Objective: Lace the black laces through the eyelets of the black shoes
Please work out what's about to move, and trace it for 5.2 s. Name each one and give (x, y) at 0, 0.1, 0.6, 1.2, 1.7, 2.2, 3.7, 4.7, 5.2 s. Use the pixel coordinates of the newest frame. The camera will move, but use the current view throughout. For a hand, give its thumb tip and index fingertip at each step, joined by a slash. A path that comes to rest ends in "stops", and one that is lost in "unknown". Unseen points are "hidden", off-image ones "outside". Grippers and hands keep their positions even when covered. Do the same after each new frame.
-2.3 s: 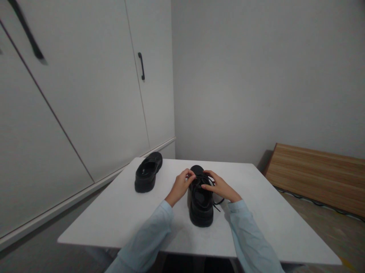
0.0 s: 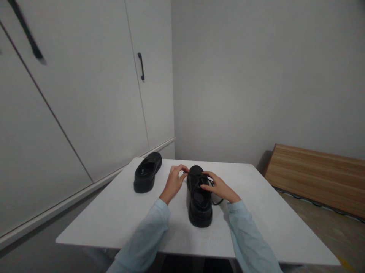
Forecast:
black shoelace: (198, 179) (198, 178) (197, 178) (197, 179) (196, 179) (197, 180) (205, 181) stops
left hand: (187, 174)/(188, 172) (184, 171)/(184, 168) (183, 167)/(180, 166) (186, 169)/(183, 166) (188, 170)/(184, 166) (186, 170)/(186, 169) (196, 181)/(199, 173) stops
right hand: (202, 186)/(202, 173) (202, 186)/(202, 174) (202, 186)/(201, 173) (202, 186)/(202, 173) (202, 186)/(201, 173) (202, 186)/(201, 173) (208, 176)/(207, 177) stops

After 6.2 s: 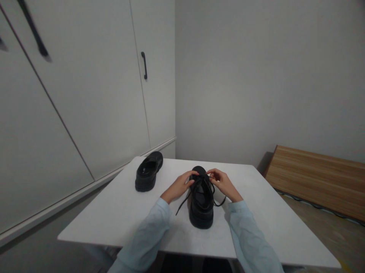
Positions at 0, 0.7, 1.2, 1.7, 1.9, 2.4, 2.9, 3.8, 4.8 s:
right hand: (209, 178)/(206, 175) (211, 178)/(211, 179) (214, 172)/(216, 173) (217, 170)/(218, 172) (216, 170)/(218, 172) (214, 173)/(215, 175) (211, 178)/(211, 179) (214, 173)/(215, 175) (225, 169)/(226, 168)

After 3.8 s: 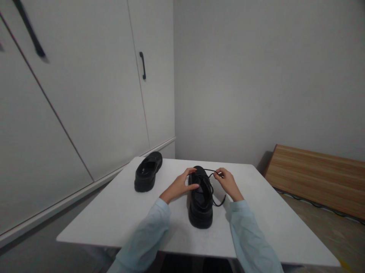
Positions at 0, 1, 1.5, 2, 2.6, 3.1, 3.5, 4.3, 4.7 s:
black shoelace: (211, 179) (214, 177) (216, 179) (211, 182) (206, 180) (206, 180) (206, 179) (206, 179) (203, 177)
left hand: (199, 187)/(196, 170) (198, 187)/(196, 171) (198, 186)/(199, 173) (195, 177)/(195, 172) (193, 177)/(194, 176) (192, 175)/(193, 176) stops
right hand: (214, 173)/(215, 175) (224, 168)/(226, 168) (223, 173)/(224, 168) (214, 171)/(214, 168) (203, 187)/(203, 170) stops

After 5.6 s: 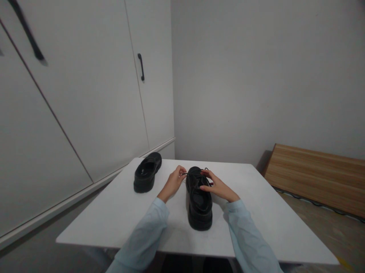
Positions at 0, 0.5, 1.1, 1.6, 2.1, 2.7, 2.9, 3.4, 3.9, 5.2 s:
black shoelace: (200, 177) (197, 176) (196, 176) (198, 177) (197, 176) (189, 171) (189, 170) (187, 169) (186, 167) (211, 172)
left hand: (186, 176)/(186, 174) (184, 171)/(181, 169) (185, 170)/(182, 168) (191, 179)/(189, 175) (187, 176)/(186, 173) (181, 167)/(178, 165) (179, 166)/(176, 164) (175, 163)/(171, 160) (177, 164)/(175, 162) (190, 175)/(190, 174)
right hand: (201, 188)/(201, 172) (201, 187)/(201, 172) (201, 187)/(201, 172) (201, 187)/(201, 171) (201, 187)/(201, 171) (201, 187)/(201, 171) (201, 187)/(201, 171) (201, 187)/(201, 171) (201, 187)/(201, 171) (225, 165)/(222, 163)

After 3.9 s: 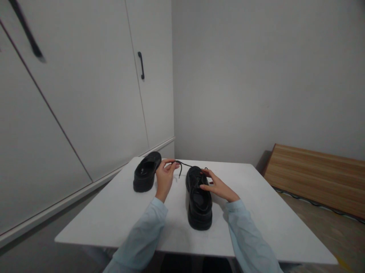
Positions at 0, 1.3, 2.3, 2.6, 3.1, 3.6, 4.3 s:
black shoelace: (186, 166) (210, 171) (204, 172) (203, 171) (201, 172) (192, 167) (198, 173)
left hand: (177, 163)/(174, 162) (190, 175)/(190, 173) (189, 176)/(189, 175) (188, 175)/(189, 175) (187, 173)/(186, 173) (184, 167)/(183, 169) (188, 177)/(190, 177)
right hand: (201, 187)/(200, 170) (225, 165)/(222, 162) (200, 184)/(201, 171) (199, 185)/(201, 175) stops

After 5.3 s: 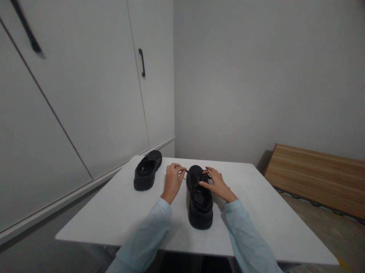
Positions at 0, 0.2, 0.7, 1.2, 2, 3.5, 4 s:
black shoelace: (190, 173) (189, 171) (188, 170) (186, 174) (191, 175) (179, 168) (179, 170)
left hand: (184, 171)/(187, 170) (183, 170)/(186, 169) (182, 164)/(181, 166) (180, 164)/(179, 164) (186, 177)/(189, 176) (175, 161)/(175, 162) (178, 162)/(180, 164)

